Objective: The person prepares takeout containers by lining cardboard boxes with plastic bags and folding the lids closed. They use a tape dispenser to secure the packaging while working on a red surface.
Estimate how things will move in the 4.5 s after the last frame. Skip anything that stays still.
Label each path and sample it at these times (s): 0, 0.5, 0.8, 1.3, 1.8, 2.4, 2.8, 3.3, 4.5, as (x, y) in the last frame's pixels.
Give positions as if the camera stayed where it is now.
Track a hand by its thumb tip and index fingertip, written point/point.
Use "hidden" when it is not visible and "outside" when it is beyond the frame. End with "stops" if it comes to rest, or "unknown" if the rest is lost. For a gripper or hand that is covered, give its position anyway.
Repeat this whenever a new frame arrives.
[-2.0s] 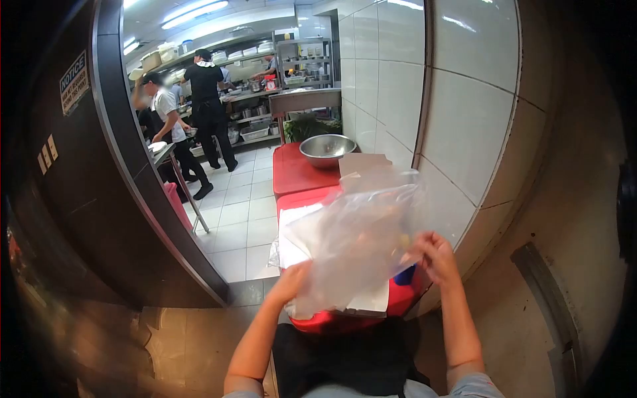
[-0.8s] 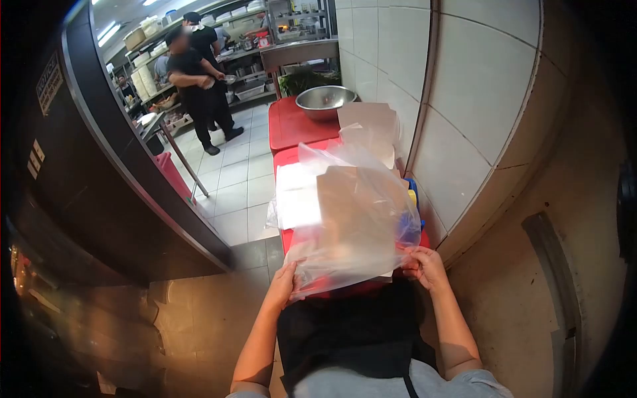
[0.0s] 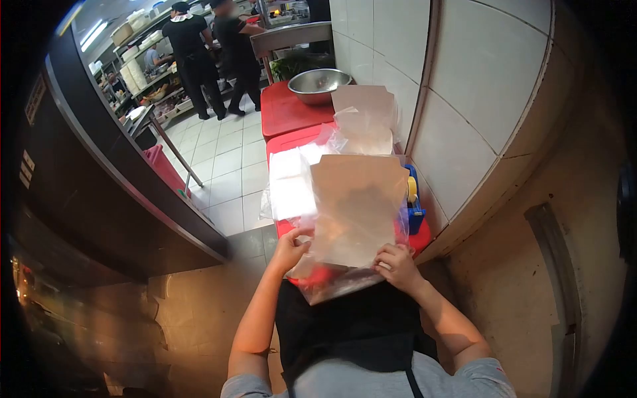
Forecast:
clear plastic sheet: (350, 234) (356, 234) (357, 220) (352, 222) (356, 230) (360, 231) (354, 231) (349, 232) (349, 233)
cardboard takeout box: (358, 209) (358, 209) (358, 209) (358, 209) (358, 208) (357, 210) (351, 210) (349, 211) (341, 209)
left hand: (310, 246)/(311, 231) (308, 242)/(308, 220) (301, 251)/(303, 223) (308, 238)/(306, 207) (327, 239)/(336, 226) (344, 247)/(347, 233) (330, 231)/(320, 223) (306, 240)/(305, 249) (314, 245)/(313, 252)
right hand: (375, 272)/(376, 265) (410, 237)/(420, 218) (422, 224)/(414, 220) (406, 210)/(403, 203) (348, 232)/(342, 227) (359, 236)/(350, 226) (353, 237)/(348, 234) stops

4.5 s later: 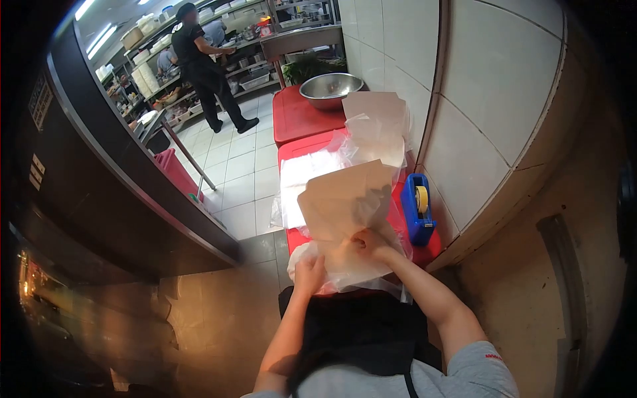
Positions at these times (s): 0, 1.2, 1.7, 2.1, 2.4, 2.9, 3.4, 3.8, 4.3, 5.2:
clear plastic sheet: (358, 244) (358, 252) (358, 252) (344, 240) (353, 224) (348, 216) (333, 282) (358, 97) (370, 144) (373, 138)
cardboard takeout box: (350, 219) (348, 224) (348, 227) (342, 213) (362, 193) (378, 186) (421, 283) (433, 106) (373, 122) (375, 121)
cardboard takeout box: hidden hidden hidden hidden (280, 244) (280, 244) (280, 244) (344, 213) (352, 234) (359, 206)
left hand: (322, 256)/(322, 263) (343, 272)/(341, 262) (333, 310)/(333, 304) (345, 306)/(352, 300) (352, 277)/(352, 262) (363, 261)/(368, 260) (363, 199)/(395, 198) (367, 276)/(369, 259) (359, 295)/(370, 290) (367, 271)/(374, 253)
right hand: (357, 247)/(353, 241) (373, 287)/(366, 276) (371, 279)/(371, 276) (368, 259)/(365, 255) (364, 259)/(365, 247) (362, 237)/(357, 233) (373, 221)/(372, 211) (387, 112)/(389, 104) (378, 163)/(369, 158) (431, 220)/(428, 224)

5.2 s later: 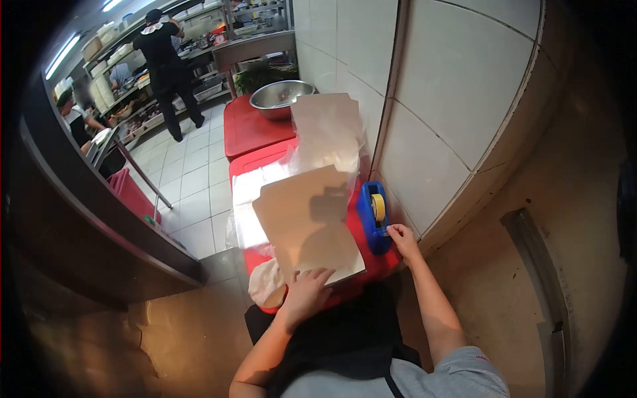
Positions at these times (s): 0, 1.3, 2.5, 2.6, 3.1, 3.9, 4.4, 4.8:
small piece of clear tape: (385, 231) (344, 281) (314, 270) (317, 266) (314, 272) (306, 276) hidden hidden
left hand: (328, 289)/(333, 270) (338, 286)/(337, 272) (295, 289)/(307, 268) (310, 292)/(308, 267) (302, 276)/(316, 271) (309, 282)/(303, 277) (273, 292)/(266, 282) (279, 299)/(270, 289)
right hand: (389, 228)/(387, 232) (361, 295)/(350, 283) (325, 268)/(320, 272) (325, 265)/(321, 269) (319, 270)/(319, 271) (314, 274)/(313, 274) (320, 256)/(325, 257) (318, 257)/(315, 250)

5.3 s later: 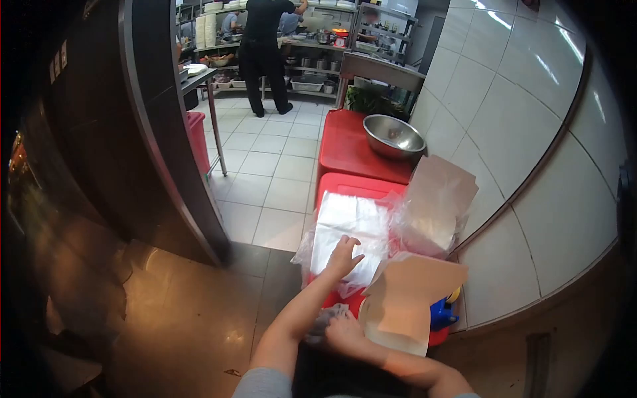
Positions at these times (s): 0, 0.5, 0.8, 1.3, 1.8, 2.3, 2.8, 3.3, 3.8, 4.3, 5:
clear plastic sheet: (350, 237) (375, 211) (372, 234) (373, 322) (380, 326) (413, 297) (411, 316) (409, 309) (406, 311) (402, 323) (409, 332)
left hand: (362, 257)/(359, 243) (355, 208)/(351, 210) (337, 276)/(330, 259) (324, 325)/(328, 296) (351, 330)/(371, 327) (339, 307)/(349, 309) (336, 300)/(339, 277) (351, 330)/(343, 313) (351, 353)/(359, 320) (346, 351)/(355, 312) (340, 365)/(339, 327)
right hand: (328, 337)/(333, 333) (332, 322)/(331, 316) (358, 282)/(366, 269) (426, 286)/(391, 286) (392, 344)/(396, 326) (486, 327)/(473, 303) (459, 346)/(481, 313) (433, 347)/(455, 319) (423, 354)/(442, 325) (425, 361)/(439, 335) (436, 352)/(453, 331)

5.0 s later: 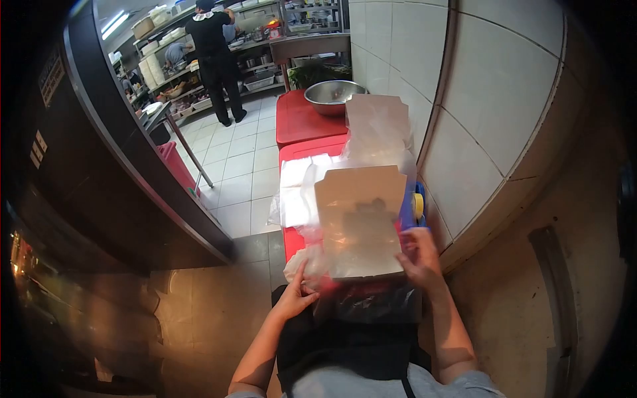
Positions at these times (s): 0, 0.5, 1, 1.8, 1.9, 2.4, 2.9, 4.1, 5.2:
cardboard takeout box: (360, 221) (360, 221) (362, 216) (359, 218) (358, 217) (357, 214) (359, 215) (372, 199) (380, 205)
clear plastic sheet: (362, 247) (364, 249) (368, 250) (358, 245) (357, 244) (358, 243) (362, 256) (355, 246) (356, 226)
left hand: (317, 297)/(304, 260) (345, 266)/(347, 232) (364, 265)/(360, 239) (335, 255)/(303, 228) (330, 244)/(311, 229) (333, 238)/(334, 227) (341, 286)/(344, 275) (329, 221)/(332, 212) (341, 240)/(335, 215)
right hand: (393, 259)/(402, 233) (355, 249)/(351, 236) (366, 247)/(366, 237) (364, 250)/(364, 245) (358, 247)/(357, 242) (368, 254)/(363, 252) (374, 276)/(374, 273) (367, 253)/(367, 250) (344, 237)/(345, 232)

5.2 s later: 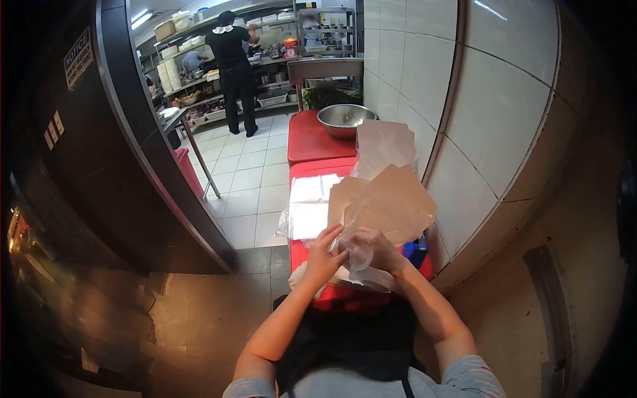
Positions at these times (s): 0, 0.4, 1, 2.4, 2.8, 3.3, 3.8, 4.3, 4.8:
cardboard takeout box: (386, 217) (389, 219) (395, 225) (402, 225) (366, 224) (366, 231) (367, 230) (367, 229) (421, 283)
clear plastic sheet: (362, 239) (365, 237) (378, 235) (404, 251) (367, 251) (365, 259) (366, 259) (362, 258) (357, 288)
left hand: (347, 251)/(343, 228) (349, 249)/(344, 229) (360, 262)/(357, 240) (332, 255)/(328, 242) (304, 243)/(314, 241) (320, 284)/(328, 278) (339, 295)/(353, 284) (348, 310)/(360, 304) (371, 276)/(383, 266)
right hand: (351, 248)/(352, 243) (349, 247)/(349, 240) (359, 245)/(353, 246) (395, 242)/(388, 240) (341, 252)/(336, 243) (394, 284)/(391, 258) (386, 309)/(380, 304) (364, 275)/(364, 265) (372, 306)/(368, 299)

